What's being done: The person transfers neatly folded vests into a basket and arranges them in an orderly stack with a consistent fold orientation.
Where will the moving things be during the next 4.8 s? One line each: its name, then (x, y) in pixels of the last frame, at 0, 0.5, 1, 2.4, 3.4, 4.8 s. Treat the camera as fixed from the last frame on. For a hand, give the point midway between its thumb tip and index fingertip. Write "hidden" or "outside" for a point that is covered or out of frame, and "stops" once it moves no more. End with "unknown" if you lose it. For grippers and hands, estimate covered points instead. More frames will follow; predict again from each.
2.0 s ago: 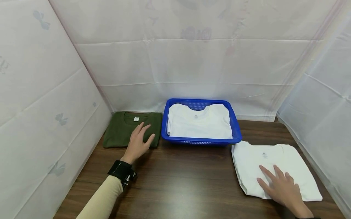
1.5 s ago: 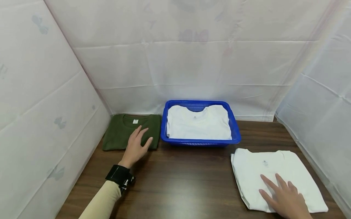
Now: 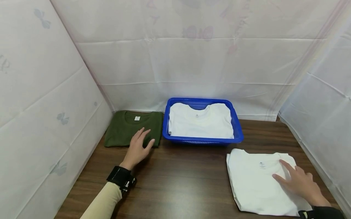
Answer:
folded white shirt: (268, 182) (254, 182) (239, 179) (210, 179) stops
left hand: (147, 136) (147, 138) (147, 140) (156, 146) (177, 156) (181, 157)
right hand: (274, 168) (262, 171) (248, 169) (226, 170) (226, 170) (227, 159)

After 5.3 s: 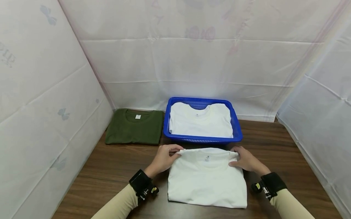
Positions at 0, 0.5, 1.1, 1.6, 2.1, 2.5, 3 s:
folded white shirt: (207, 178) (207, 175) (206, 173) (204, 172) (204, 172) (205, 171) (206, 164)
left hand: (178, 153) (175, 152) (171, 150) (174, 156) (173, 158) (170, 159) (168, 154)
right hand: (225, 160) (232, 154) (229, 157) (225, 160) (227, 160) (232, 161) (237, 157)

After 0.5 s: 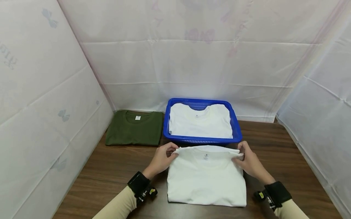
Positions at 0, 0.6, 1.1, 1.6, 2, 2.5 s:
folded white shirt: (207, 176) (205, 173) (204, 173) (204, 173) (204, 171) (206, 165)
left hand: (175, 153) (171, 151) (174, 157) (172, 159) (170, 160) (167, 155)
right hand: (232, 155) (228, 158) (225, 161) (227, 161) (232, 161) (237, 157)

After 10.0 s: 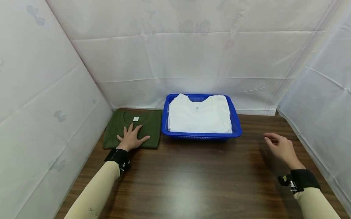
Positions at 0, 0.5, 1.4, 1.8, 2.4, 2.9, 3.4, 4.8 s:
folded dark green shirt: (133, 129) (131, 139) (129, 160) (130, 161) (133, 163) (149, 167) (168, 169) (206, 174)
left hand: (140, 131) (138, 142) (138, 164) (125, 151) (120, 154) (133, 157) (147, 158) (180, 158)
right hand: (262, 137) (263, 138) (262, 138) (262, 139) (262, 140) (261, 142) (262, 143) (243, 148)

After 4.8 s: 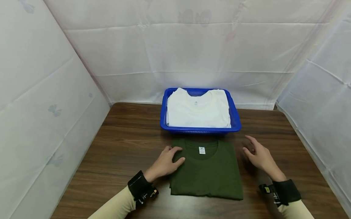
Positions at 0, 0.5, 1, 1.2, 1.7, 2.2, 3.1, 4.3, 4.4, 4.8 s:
folded dark green shirt: (205, 169) (205, 169) (204, 170) (204, 170) (202, 169) (202, 166) (204, 164) (205, 166) (205, 165) (206, 152)
left hand: (179, 154) (170, 147) (171, 148) (173, 149) (174, 151) (174, 149) (174, 146) (174, 149) (173, 148) (168, 134)
right hand: (242, 143) (231, 146) (219, 150) (218, 153) (214, 154) (213, 151) (216, 149) (226, 159) (227, 159) (231, 151)

